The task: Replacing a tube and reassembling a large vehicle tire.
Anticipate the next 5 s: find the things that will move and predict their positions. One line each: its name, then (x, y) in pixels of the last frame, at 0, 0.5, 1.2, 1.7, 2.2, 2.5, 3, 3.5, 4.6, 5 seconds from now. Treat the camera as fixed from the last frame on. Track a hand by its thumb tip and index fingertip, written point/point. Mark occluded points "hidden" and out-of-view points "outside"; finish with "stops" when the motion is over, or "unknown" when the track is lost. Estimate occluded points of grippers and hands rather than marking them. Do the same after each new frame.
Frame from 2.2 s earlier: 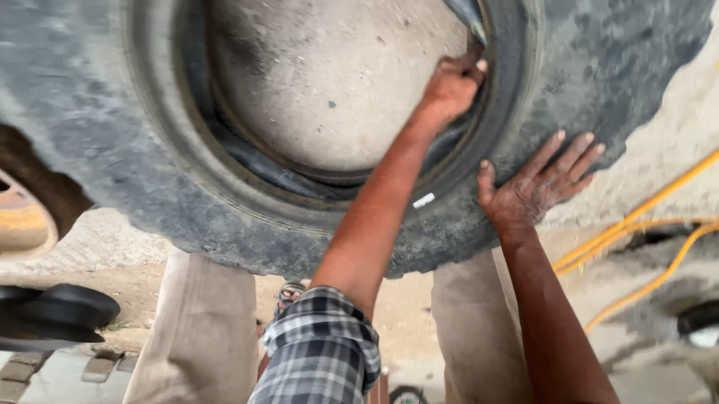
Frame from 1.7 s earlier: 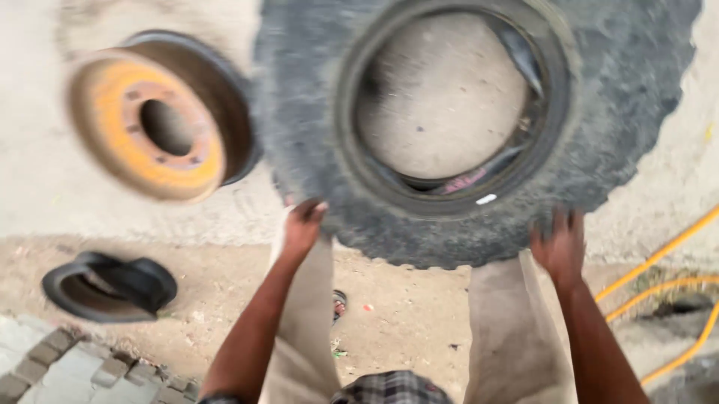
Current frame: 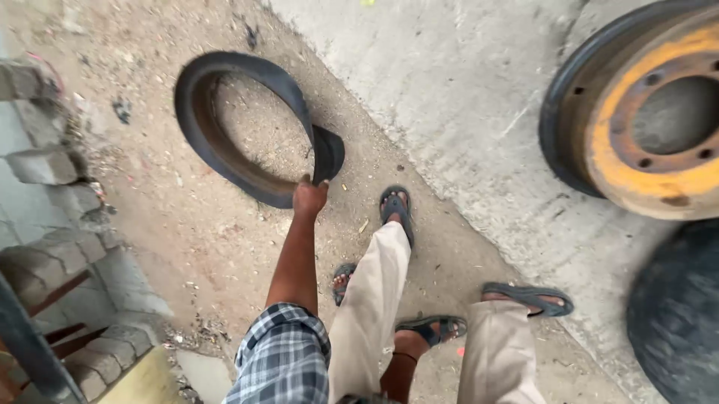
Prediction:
black rubber tire flap: (256, 129) (247, 108) outside outside outside outside outside outside outside outside
left hand: (326, 181)/(306, 175) (282, 158)/(273, 159) unknown

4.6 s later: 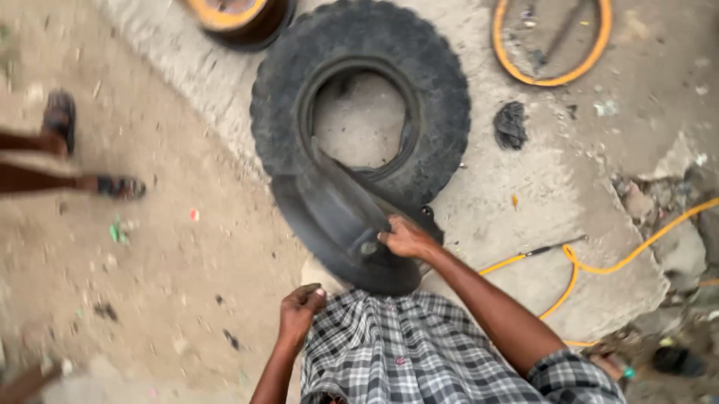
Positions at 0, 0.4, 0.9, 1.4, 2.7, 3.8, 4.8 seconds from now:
black rubber tire flap: (346, 224) (346, 205) (331, 66) (371, 98) (391, 137) (389, 143) (393, 134)
left hand: (320, 292)/(320, 288) (311, 317)/(314, 318) (351, 272)/(349, 272) (333, 162)/(321, 160) (370, 164)/(372, 151) (368, 165)/(374, 152) (375, 169)/(380, 162)
right hand: (375, 235)/(377, 226) (363, 193)/(362, 185) (363, 51)/(371, 40) (374, 141)/(359, 134) (395, 164)/(394, 156) (400, 165)/(396, 156) (411, 107)/(414, 103)

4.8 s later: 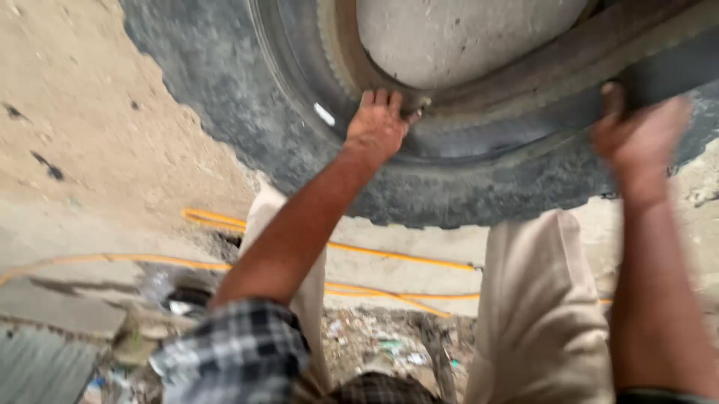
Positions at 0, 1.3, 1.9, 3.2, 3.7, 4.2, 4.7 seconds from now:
black rubber tire flap: (494, 101) (471, 94) (483, 68) (480, 76) (485, 76) (483, 76) (492, 71)
left hand: (399, 131)/(418, 117) (418, 139)/(415, 94) (402, 143)/(397, 102) (389, 137)/(399, 101) (406, 140)/(394, 115) (411, 138)/(399, 117) (415, 138)/(408, 122)
right hand: (605, 95)/(620, 89) (432, 157)/(439, 101) (454, 142)/(454, 86) (476, 138)/(476, 120) (487, 129)/(481, 126) (442, 146)/(449, 112) (444, 150)/(451, 117)

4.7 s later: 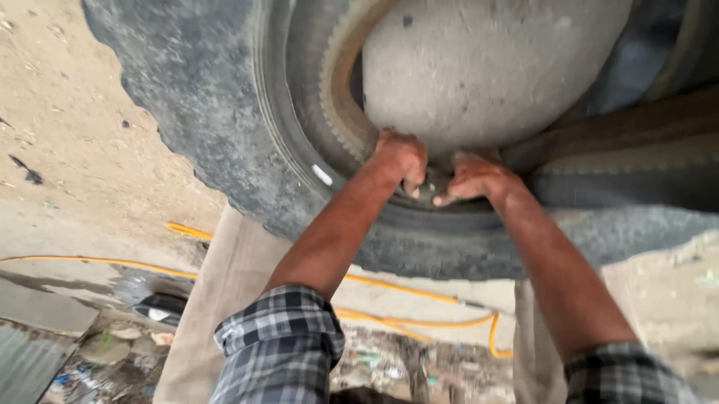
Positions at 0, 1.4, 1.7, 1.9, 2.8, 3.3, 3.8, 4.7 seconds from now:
black rubber tire flap: (494, 140) (541, 186) (541, 186) (541, 186) (511, 118) (481, 111) (463, 107) (457, 104)
left hand: (411, 191)/(405, 171) (300, 76)/(271, 24) outside outside (605, 17)/outside (515, 11)/outside (317, 118)/(367, 71) (339, 146)/(342, 113)
right hand: (439, 204)/(448, 168) (478, 266)/(530, 228) (479, 256)/(528, 219) (478, 261)/(523, 228) (331, 163)/(383, 106) (333, 149)/(371, 102) (337, 144)/(372, 119) (335, 162)/(357, 141)

